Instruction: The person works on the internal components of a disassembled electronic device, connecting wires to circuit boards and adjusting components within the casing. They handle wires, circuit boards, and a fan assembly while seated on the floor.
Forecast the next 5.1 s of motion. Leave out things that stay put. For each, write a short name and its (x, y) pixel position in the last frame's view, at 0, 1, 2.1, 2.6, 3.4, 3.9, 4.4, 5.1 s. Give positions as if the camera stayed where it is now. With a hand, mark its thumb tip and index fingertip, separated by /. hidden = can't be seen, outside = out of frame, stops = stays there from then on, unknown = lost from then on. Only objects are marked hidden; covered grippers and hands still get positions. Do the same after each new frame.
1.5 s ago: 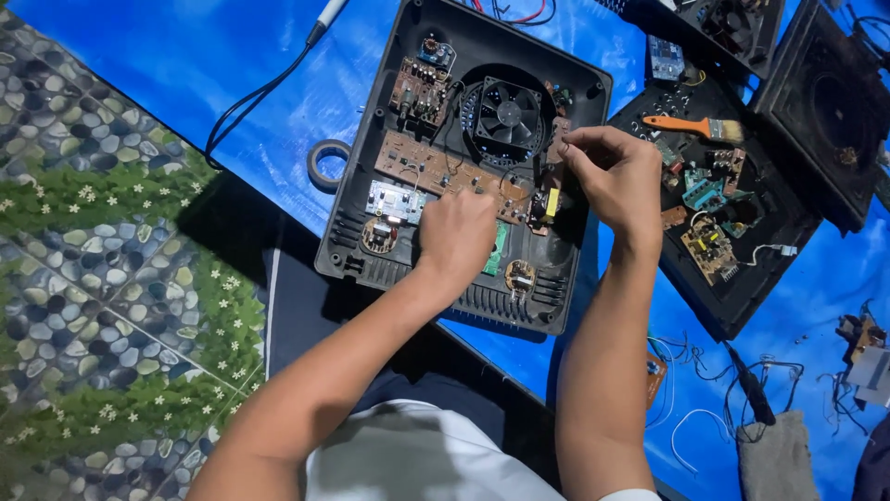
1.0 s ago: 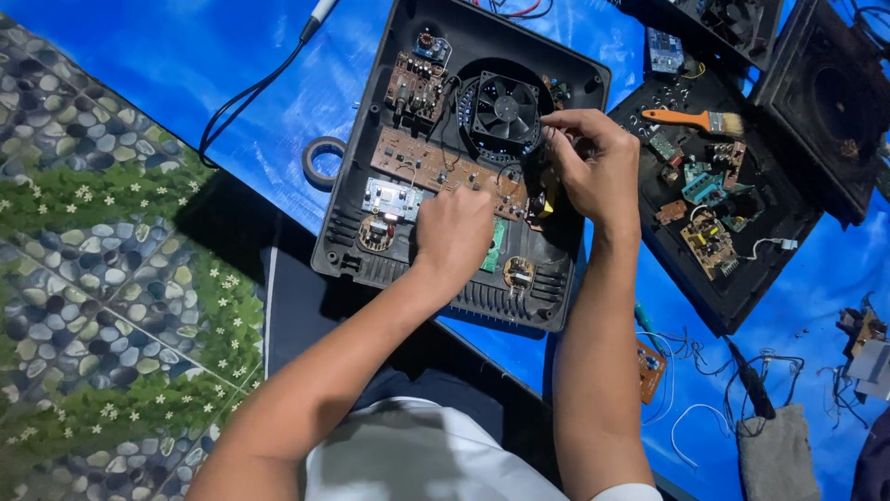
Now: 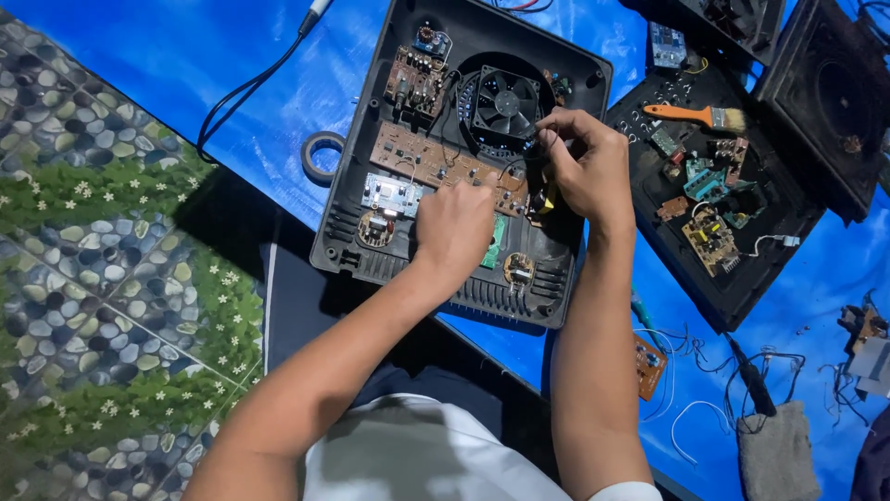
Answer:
right hand: (546, 136)/(539, 126) (547, 133)/(540, 125) (550, 128)/(544, 119) (544, 134)/(547, 123) (531, 149)/(545, 134) (530, 137)/(534, 123) (537, 137)/(536, 131) (547, 140)/(536, 107)

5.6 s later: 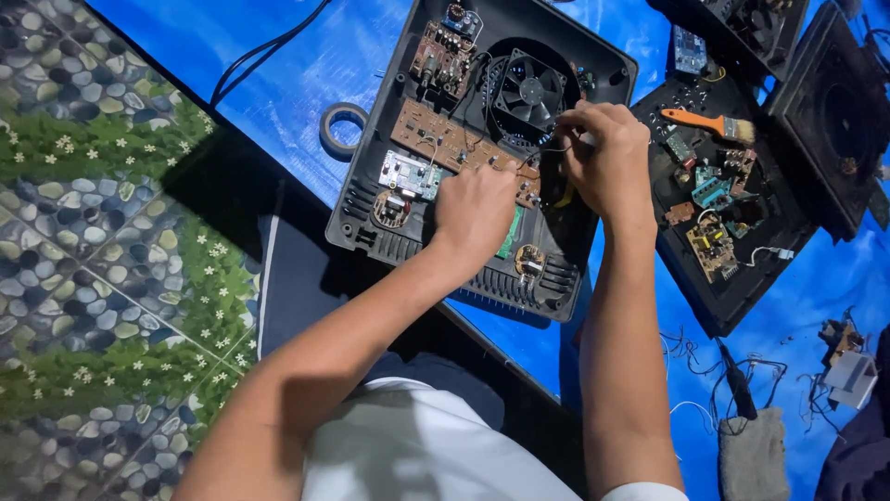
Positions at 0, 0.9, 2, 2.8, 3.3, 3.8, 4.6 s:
left hand: (503, 176)/(503, 179) (492, 185)/(495, 190) (495, 179)/(499, 176) (496, 180)/(500, 174) (495, 177)/(502, 167) (492, 183)/(498, 183) (440, 204)/(442, 180)
right hand: (567, 136)/(559, 120) (566, 122)/(578, 104) (546, 141)/(565, 133) (548, 136)/(559, 134) (546, 137)/(556, 135) (545, 143)/(556, 130) (566, 140)/(569, 116)

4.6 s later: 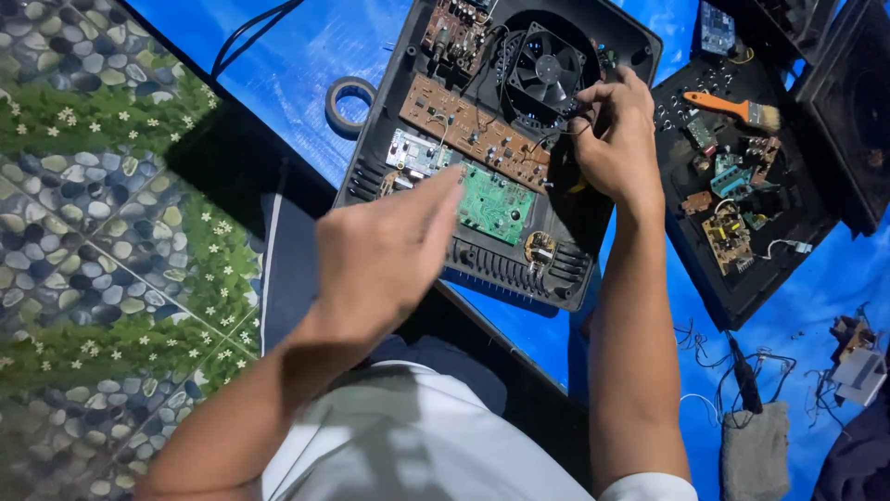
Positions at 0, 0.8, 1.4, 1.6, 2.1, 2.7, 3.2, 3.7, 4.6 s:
small orange circuit board: hidden (595, 333) (595, 333) (595, 333) (595, 333) (644, 331) (637, 316) (632, 336) (604, 293)
grey-white wire: hidden hidden (714, 367) (714, 367) (714, 367) (755, 375) (742, 371) (742, 393) hidden
thin black wire: (556, 132) (587, 156) (619, 180) stops
left hand: (450, 193)/(454, 167) (257, 233)/(219, 222) (273, 245)/(199, 222) (275, 241)/(207, 218) (315, 272)/(274, 217) (310, 256)/(279, 216) (535, 416)/(542, 410) (632, 407)/(637, 336) (629, 417)/(641, 354)
right hand: (581, 128)/(586, 103) (656, 144)/(684, 92) outside outside (719, 358)/(738, 351) (755, 364)/(757, 363) (725, 360)/(724, 357) (738, 380)/(730, 376) (684, 300)/(690, 294)

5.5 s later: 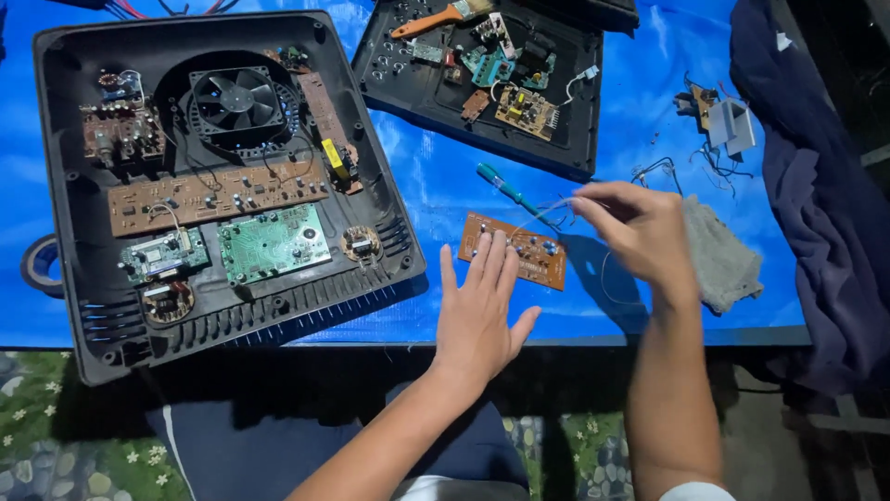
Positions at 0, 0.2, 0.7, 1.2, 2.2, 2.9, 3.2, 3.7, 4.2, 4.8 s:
small orange circuit board: (513, 252) (514, 252) (517, 241) (524, 241) (485, 231) (520, 244) (521, 242) (514, 241) (510, 240) (503, 237)
grey-white wire: (559, 205) (575, 210) (570, 213) (533, 275) hidden (528, 261) (524, 258) (539, 232) (529, 234) (537, 217)
left hand: (539, 310)/(510, 252) (541, 308)/(511, 248) (532, 307)/(513, 250) (528, 306)/(512, 252) (527, 311)/(510, 263) (534, 306)/(514, 254) (533, 306)/(515, 253) (536, 303)/(515, 252) (539, 304)/(516, 251) (548, 300)/(528, 241)
right hand: (578, 204)/(577, 197) (625, 215)/(633, 203) (619, 243)/(613, 236) (550, 316)/(548, 316) (497, 195)/(489, 210) (572, 258)/(567, 256) (554, 255)/(551, 255) (543, 233)/(545, 217) (536, 231)/(526, 224) (530, 230)/(529, 229)

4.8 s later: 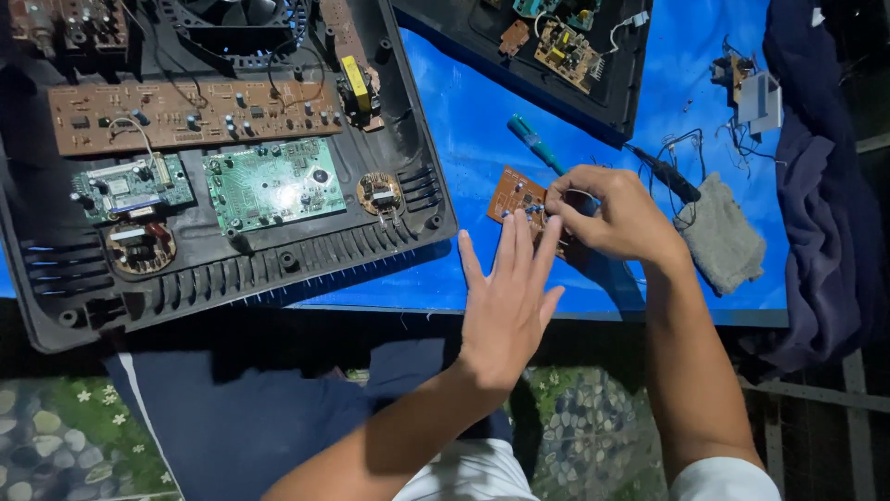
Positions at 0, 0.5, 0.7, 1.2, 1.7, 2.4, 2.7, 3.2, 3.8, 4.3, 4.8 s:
small orange circuit board: (531, 212) (527, 206) (530, 209) (542, 218) (541, 220) (515, 201) stops
grey-white wire: (574, 193) (572, 195) (570, 203) (592, 221) (618, 270) (497, 319) (471, 312) (484, 328) (445, 345) (387, 341) (378, 345)
left hand: (561, 283)/(555, 218) (563, 284)/(542, 217) (564, 284)/(537, 221) (566, 282)/(539, 221) (561, 278)/(531, 218) (455, 286)/(459, 319) (404, 346)/(406, 377) (421, 360)/(420, 390) (425, 395)/(423, 403) (369, 378)/(357, 405) (357, 377)/(347, 399)
right hand: (557, 205)/(554, 203) (549, 196)/(556, 208) (558, 193)/(563, 206) (600, 204)/(583, 212) (709, 231)/(674, 230) (529, 255)/(519, 238) (549, 254)/(547, 242) (596, 247)/(580, 240) (463, 314)/(442, 305) (417, 311)/(407, 315) (399, 336)/(402, 331)

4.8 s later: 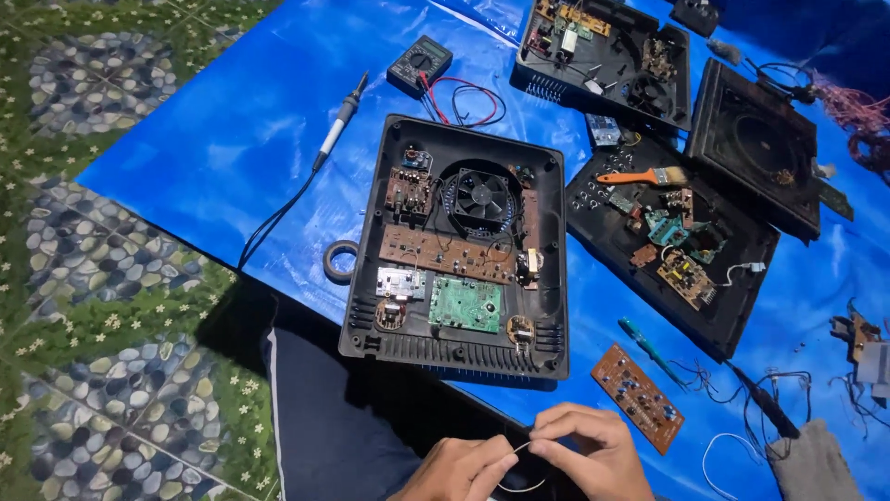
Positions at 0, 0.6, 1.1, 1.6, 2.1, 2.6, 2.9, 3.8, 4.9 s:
grey-white wire: (520, 449) (498, 440) (502, 441) (492, 435) (489, 433) (486, 431) (483, 431) (498, 481) (506, 383)
left hand: (504, 465)/(494, 477) (478, 460)/(467, 472) (480, 462)/(470, 474) (467, 456)/(458, 471) (461, 449)/(452, 472) (460, 454)/(453, 467) (460, 454)/(454, 469) (470, 450)/(473, 462) (457, 440)/(457, 459)
right hand: (534, 450)/(537, 447) (516, 449)/(508, 434) (567, 257)/(563, 238) (524, 194)/(517, 174) (522, 196)/(510, 170) (523, 181)/(512, 166) (530, 192)/(523, 166) (492, 438)/(487, 431) (584, 351)/(580, 342)

